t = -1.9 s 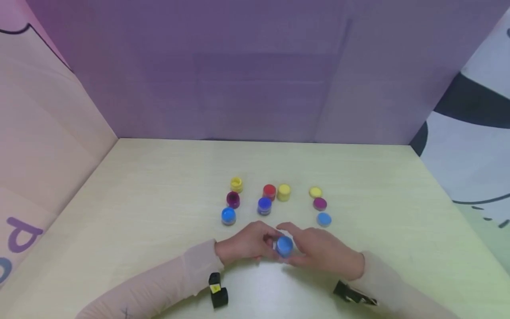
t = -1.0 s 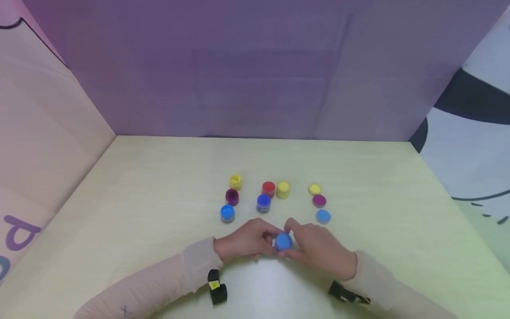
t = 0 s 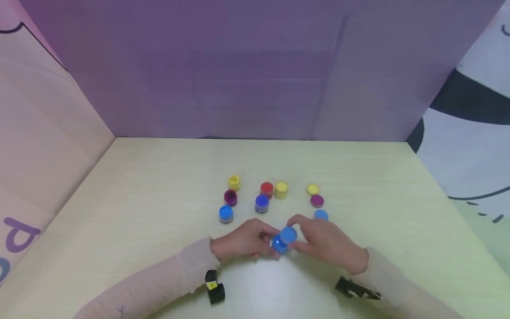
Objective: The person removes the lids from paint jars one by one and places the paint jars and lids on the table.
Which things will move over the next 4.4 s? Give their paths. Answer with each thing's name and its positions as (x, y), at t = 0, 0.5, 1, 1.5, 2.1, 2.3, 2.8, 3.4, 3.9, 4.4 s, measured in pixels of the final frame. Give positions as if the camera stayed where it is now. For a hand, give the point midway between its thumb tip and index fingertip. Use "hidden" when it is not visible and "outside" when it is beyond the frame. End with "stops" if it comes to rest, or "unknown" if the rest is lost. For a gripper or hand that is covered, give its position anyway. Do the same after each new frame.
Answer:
light blue paint jar: (279, 245) (272, 243) (252, 240) (234, 239) (223, 235) stops
light blue lid: (288, 234) (303, 217) (320, 200) (329, 188) stops
left hand: (285, 247) (278, 247) (257, 242) (239, 244) (227, 238) (226, 235) (226, 233) (224, 233) (222, 229) (224, 228)
right hand: (290, 235) (304, 220) (321, 202) (329, 190) (330, 191) (330, 192) (329, 193) (310, 197) (277, 205) (264, 204)

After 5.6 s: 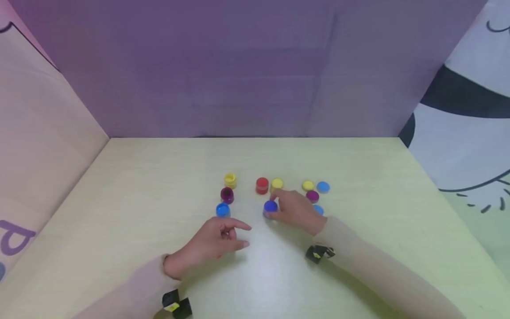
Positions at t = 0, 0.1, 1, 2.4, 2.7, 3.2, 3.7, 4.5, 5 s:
dark blue paint jar: (270, 212) (272, 215) (278, 228) stops
dark blue lid: (270, 206) (272, 208) (280, 221) stops
left hand: (251, 235) (257, 237) (278, 229) (283, 229) stops
right hand: (268, 209) (271, 211) (279, 225) (279, 228) (277, 227) (279, 228) (281, 230) (278, 225) (280, 229)

